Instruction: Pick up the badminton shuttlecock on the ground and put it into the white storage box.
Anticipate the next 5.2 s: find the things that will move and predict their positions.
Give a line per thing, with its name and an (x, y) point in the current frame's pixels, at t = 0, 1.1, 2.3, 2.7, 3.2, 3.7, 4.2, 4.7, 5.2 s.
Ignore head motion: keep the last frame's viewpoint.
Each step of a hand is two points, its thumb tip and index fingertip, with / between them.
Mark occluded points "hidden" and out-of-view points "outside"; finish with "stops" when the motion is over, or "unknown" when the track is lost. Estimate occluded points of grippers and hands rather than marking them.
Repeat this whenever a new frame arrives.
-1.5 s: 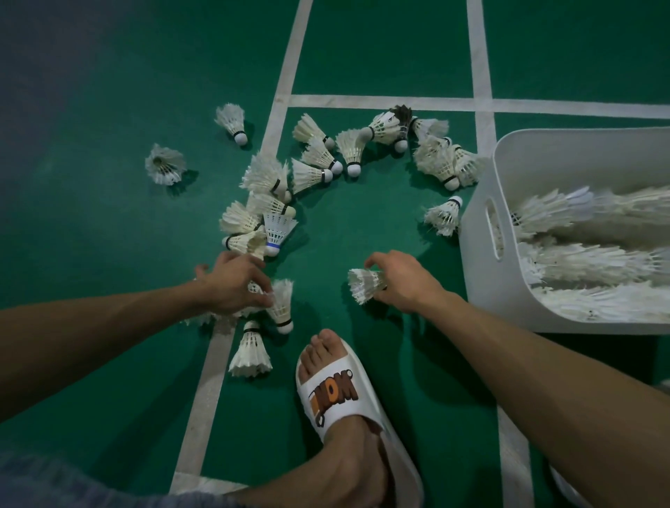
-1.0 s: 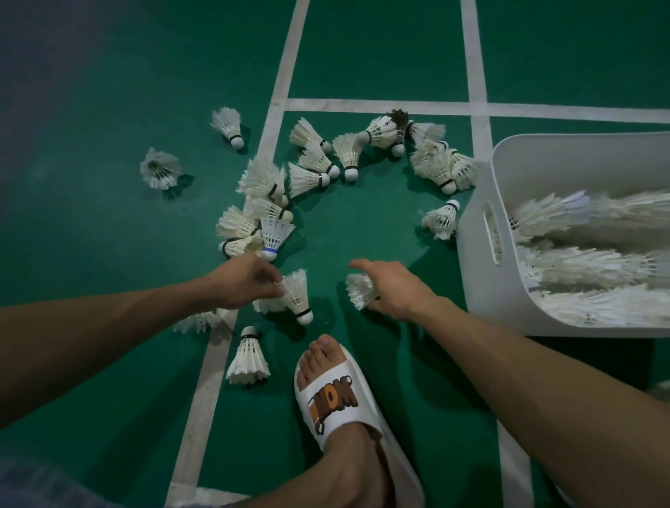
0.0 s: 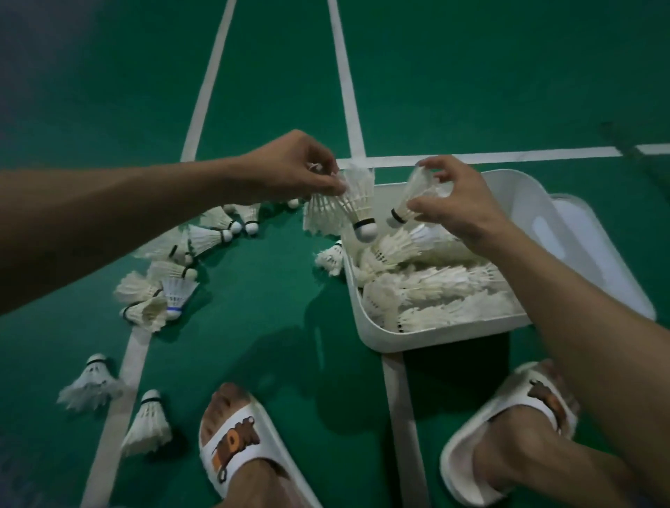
white feather shuttlecock: (416, 196) (395, 287) (390, 290) (390, 290) hidden hidden hidden hidden hidden
white feather shuttlecock: (359, 201) (396, 242) (427, 270) (421, 275) (435, 275) (435, 275) hidden hidden hidden
white feather shuttlecock: (325, 209) (368, 221) (386, 247) (390, 246) (427, 235) (451, 235) (447, 254) (481, 250) (450, 252)
left hand: (347, 190)/(335, 195) (387, 232)/(380, 225) (386, 243)/(399, 236) (386, 241)/(391, 232) (413, 236)/(417, 222) (439, 245)/(436, 225) (429, 286)/(434, 242) (414, 285)/(441, 254) (413, 283)/(422, 253)
right hand: (408, 207)/(416, 168) (402, 301)/(399, 261) (416, 288)/(416, 253) (414, 297)/(415, 259) (440, 265)/(439, 233) (448, 254)/(444, 223) (447, 267)/(444, 240) (482, 257)/(479, 233) (456, 262)/(451, 233)

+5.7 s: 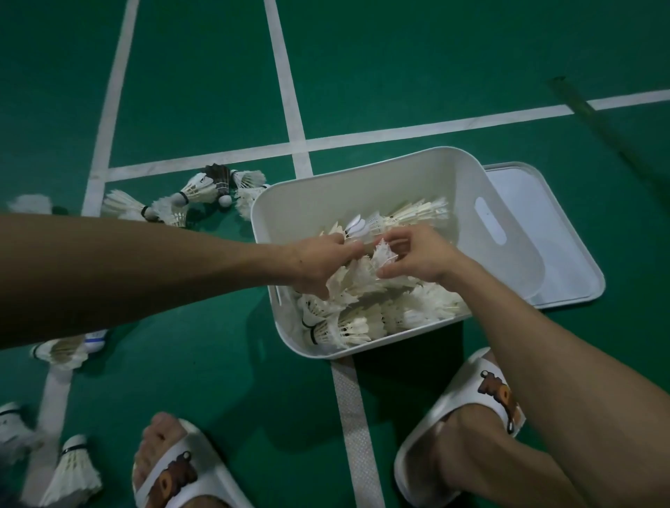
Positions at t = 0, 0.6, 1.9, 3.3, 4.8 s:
white feather shuttlecock: (375, 264) (374, 268) (361, 269) hidden hidden
white feather shuttlecock: hidden hidden hidden (111, 253) (161, 244)
blue-banded white shuttlecock: (95, 340) (95, 340) (95, 340) (95, 340) (128, 333)
white feather shuttlecock: hidden hidden hidden (74, 297) (142, 281)
left hand: (334, 295)/(365, 248) (347, 295)/(372, 252) (350, 277)/(355, 241) (107, 347)/(106, 298) (131, 328)/(138, 284)
right hand: (375, 278)/(372, 244) (375, 290)/(373, 253) (380, 286)/(376, 243) (130, 284)/(112, 236) (163, 266)/(153, 226)

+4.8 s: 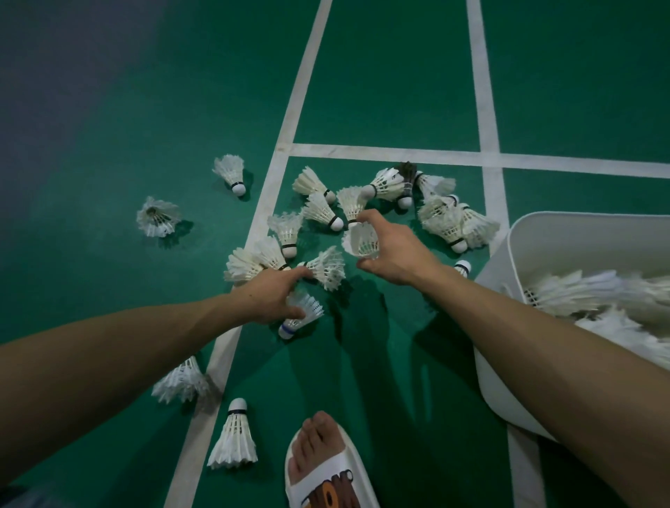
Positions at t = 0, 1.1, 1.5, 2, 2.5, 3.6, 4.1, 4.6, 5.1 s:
white feather shuttlecock: (361, 239) (566, 176) outside outside outside outside stops
blue-banded white shuttlecock: (301, 315) (438, 208) outside (664, 333) (660, 356) (643, 314) (667, 307) outside outside
white feather shuttlecock: (325, 268) (437, 135) outside outside outside outside outside outside outside
cream feather shuttlecock: hidden (378, 211) (570, 228) (558, 292) (546, 306) (551, 292) (567, 281) (580, 287) (569, 295)
left hand: (306, 312)/(318, 268) (436, 204)/(427, 173) outside (668, 305)/(657, 271) outside/(639, 278) (649, 293)/(651, 272) outside/(659, 263) outside outside/(650, 275)
right hand: (358, 262)/(357, 218) (513, 203)/(545, 132) outside (653, 349)/(664, 303) (655, 371)/(640, 317) outside/(657, 312) outside outside outside

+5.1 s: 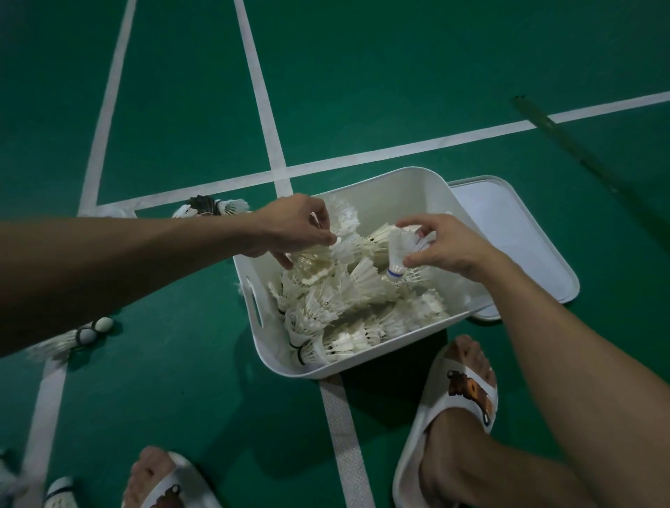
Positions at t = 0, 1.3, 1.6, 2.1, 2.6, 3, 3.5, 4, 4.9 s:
blue-banded white shuttlecock: (404, 251) (366, 275) (370, 274) (370, 274) (370, 274) (370, 274) (370, 274) hidden hidden
white feather shuttlecock: (340, 218) (336, 226) (344, 226) (386, 231) (412, 230) (415, 245) (398, 260) (385, 268) hidden
cream feather shuttlecock: (312, 264) (301, 267) (307, 266) (340, 269) (332, 267) (323, 275) (321, 277) (320, 274) (388, 247)
left hand: (337, 237)/(327, 233) (326, 245)/(321, 237) (332, 247)/(328, 239) (363, 253)/(369, 242) (350, 262)/(380, 231) (349, 278)/(398, 251) (346, 276)/(382, 261) (344, 276)/(380, 259) (399, 227)/(398, 231)
right hand: (403, 265)/(393, 223) (376, 296)/(369, 254) (390, 292)/(380, 249) (374, 265)/(364, 202) (406, 247)/(412, 207) (412, 259)/(403, 214) (392, 275)/(392, 239) (392, 283)/(385, 239) (393, 277)/(386, 207)

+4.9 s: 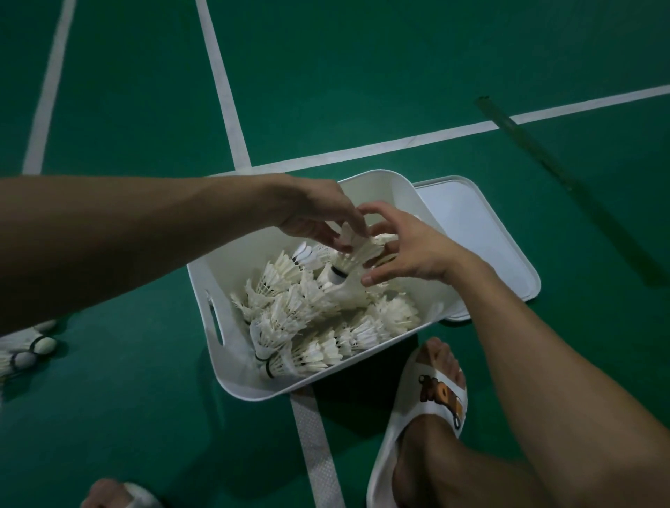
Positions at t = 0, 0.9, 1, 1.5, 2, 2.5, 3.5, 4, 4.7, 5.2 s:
cream feather shuttlecock: (356, 255) (399, 246) (396, 245) (393, 240) (380, 246) (372, 268) (366, 269) hidden hidden hidden
pair of white shuttlecocks: (23, 351) (23, 351) (23, 351) (23, 351) (23, 351) (23, 351) (23, 351) (23, 351) (23, 351) (13, 364)
left hand: (366, 234)/(365, 237) (354, 295)/(392, 250) (353, 293)/(388, 253) (348, 290)/(381, 245) (347, 282)/(364, 248) (314, 324)/(364, 267) (317, 310)/(355, 252) (177, 249)/(173, 202) outside (11, 396)/(14, 342)
right hand: (361, 285)/(353, 212) (391, 262)/(390, 217) (391, 258)/(392, 215) (388, 257)/(394, 213) (367, 270)/(384, 229) (382, 276)/(378, 248) (380, 273)/(378, 238) (188, 239)/(193, 208) (60, 349)/(64, 319) (42, 324)/outside

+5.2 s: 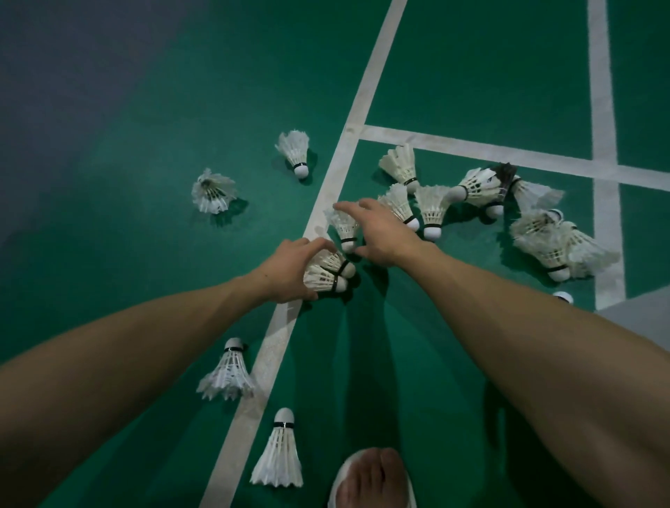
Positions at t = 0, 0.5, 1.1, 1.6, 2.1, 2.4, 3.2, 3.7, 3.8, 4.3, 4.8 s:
white feather shuttlecock: (344, 228) (419, 222) outside outside outside outside outside outside outside outside outside
pair of white shuttlecocks: (328, 271) (347, 262) outside outside outside outside outside outside outside outside outside
left hand: (318, 300)/(333, 251) (345, 291)/(351, 237) outside outside outside outside outside outside outside outside outside
right hand: (357, 247)/(337, 202) (412, 226)/(405, 192) outside outside outside outside outside outside outside outside outside

